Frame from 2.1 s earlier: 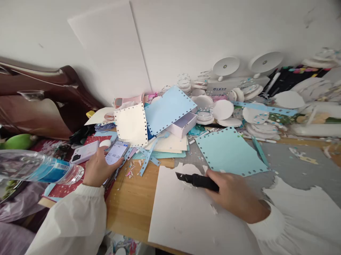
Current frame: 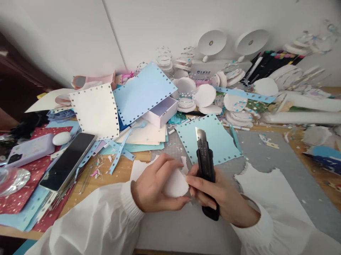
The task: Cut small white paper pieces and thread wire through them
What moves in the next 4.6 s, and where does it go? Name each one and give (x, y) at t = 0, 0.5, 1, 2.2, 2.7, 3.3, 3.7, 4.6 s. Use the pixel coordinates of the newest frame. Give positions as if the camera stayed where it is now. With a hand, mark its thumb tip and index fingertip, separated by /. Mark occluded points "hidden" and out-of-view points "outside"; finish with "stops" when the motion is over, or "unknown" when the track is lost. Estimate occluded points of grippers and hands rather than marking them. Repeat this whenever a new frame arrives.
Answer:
black utility knife: (206, 172) (225, 152) (188, 188) (189, 187) (183, 197) (186, 192) (185, 194) (195, 182)
white foam disc: (176, 183) (173, 183) (169, 175) (171, 174) (174, 180) (174, 180) (176, 181) (171, 184)
left hand: (188, 198)/(187, 167) (173, 194)/(176, 173) (170, 185)/(165, 165) (174, 188)/(169, 164) (173, 197)/(172, 174) (173, 194)/(172, 175) (173, 196)/(173, 179) (165, 199)/(171, 178)
right hand: (186, 175)/(192, 183) (217, 154)/(208, 154) (190, 196)/(186, 184) (182, 195)/(188, 182) (179, 203)/(185, 189) (181, 199)/(188, 185) (181, 201)/(188, 185) (191, 186)/(197, 176)

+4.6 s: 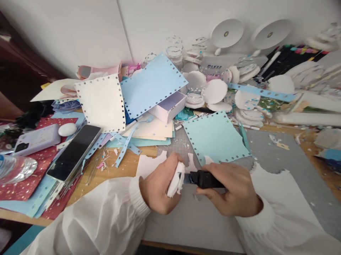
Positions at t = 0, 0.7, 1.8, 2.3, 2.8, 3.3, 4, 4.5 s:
black utility knife: (205, 179) (202, 187) (191, 190) (195, 187) (212, 166) (213, 172) (195, 190) (196, 189)
white foam disc: (176, 180) (183, 169) (175, 172) (171, 172) (174, 180) (177, 176) stops
left hand: (173, 194)/(180, 173) (187, 189)/(190, 154) (175, 184)/(176, 161) (176, 181)/(175, 165) (173, 186)/(178, 167) (187, 189)/(183, 163) (185, 190)/(181, 168) (181, 186)/(181, 169)
right hand: (201, 183)/(206, 173) (199, 194)/(201, 182) (188, 197)/(194, 183) (190, 194)/(196, 181) (202, 175)/(206, 167) (205, 179)/(208, 168) (194, 199)/(199, 187) (195, 197)/(202, 188)

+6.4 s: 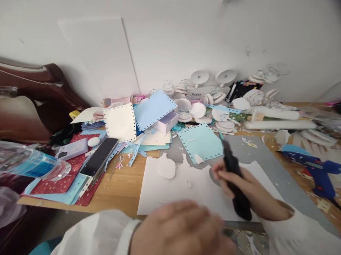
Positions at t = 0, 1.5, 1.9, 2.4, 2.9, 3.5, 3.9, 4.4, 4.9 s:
black utility knife: (234, 178) (213, 184) (208, 156) (211, 174) (220, 177) (211, 181) (241, 188) (216, 165) (191, 169)
white foam disc: (166, 168) (166, 168) (166, 168) (166, 168) (166, 168) (181, 183) (173, 189) (185, 168) (183, 166)
small white foam scrap: (199, 159) (189, 177) (173, 190) hidden hidden hidden hidden hidden hidden
left hand: (197, 241)/(207, 227) (183, 179)/(184, 173) (169, 189)/(176, 182) (162, 192)/(159, 198) (138, 237)/(149, 221) (187, 203)/(179, 162) (177, 210)/(170, 168) (189, 187)/(188, 153) (178, 190)/(186, 155)
right hand: (216, 171)/(211, 173) (195, 178)/(195, 170) (203, 158)/(204, 158) (192, 174)/(192, 173) (204, 173)/(204, 173) (192, 176)/(194, 179) (217, 187)/(216, 187) (205, 166)/(207, 173) (189, 176)/(192, 173)

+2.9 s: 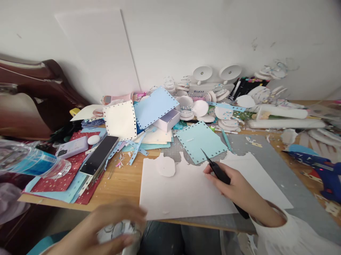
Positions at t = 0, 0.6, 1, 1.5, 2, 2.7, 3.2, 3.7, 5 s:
black utility knife: (223, 178) (215, 182) (246, 190) (221, 165) (193, 165) (192, 165) (194, 162) (194, 163) (233, 156)
white foam disc: (166, 166) (182, 184) (174, 190) (187, 167) (184, 163) (185, 163) (185, 162) (185, 164) (189, 169)
left hand: (138, 239)/(149, 222) (188, 205)/(180, 162) (178, 212)/(171, 168) (191, 188)/(190, 152) (179, 191)/(188, 155) (181, 192)/(190, 156) (182, 188)/(186, 147) (182, 186)/(185, 146) (113, 170)/(114, 176)
right hand: (207, 173)/(206, 173) (194, 177)/(196, 180) (221, 188)/(219, 189) (208, 166)/(210, 173) (190, 176)/(194, 173) (189, 175)/(191, 172) (190, 172)/(196, 173) (190, 170)/(197, 170) (229, 158)/(234, 153)

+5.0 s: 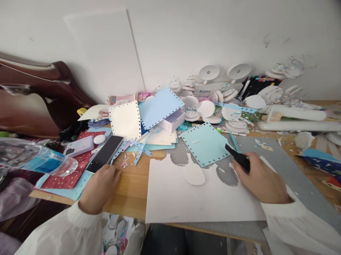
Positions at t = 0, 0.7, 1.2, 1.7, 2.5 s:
black utility knife: (241, 160) (262, 163) stops
thin metal wire: hidden hidden hidden (185, 193) (189, 185)
left hand: (117, 170)/(118, 176) (108, 192)/(97, 197) unknown
right hand: (236, 161)/(242, 157) (225, 191)/(220, 178) (217, 201)/(210, 192) (188, 199)/(186, 206) (206, 214)/(211, 224)

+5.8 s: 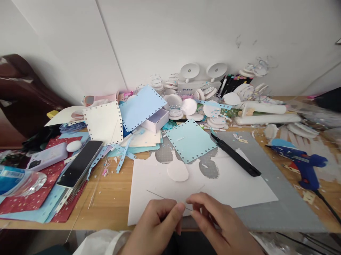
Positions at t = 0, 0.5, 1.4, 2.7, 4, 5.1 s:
thin metal wire: (178, 205) (176, 209) (179, 208) (179, 215) (187, 203) (189, 207)
left hand: (186, 201)/(177, 235) (179, 197)/(177, 221) (181, 204)/(177, 229) (183, 202)/(178, 230) (178, 211)/(183, 202) (174, 220)/(183, 209)
right hand: (194, 213)/(187, 206) (183, 213)/(182, 215) (182, 209)/(183, 217) (192, 216)/(184, 224) (193, 206)/(190, 208) (197, 200)/(197, 211)

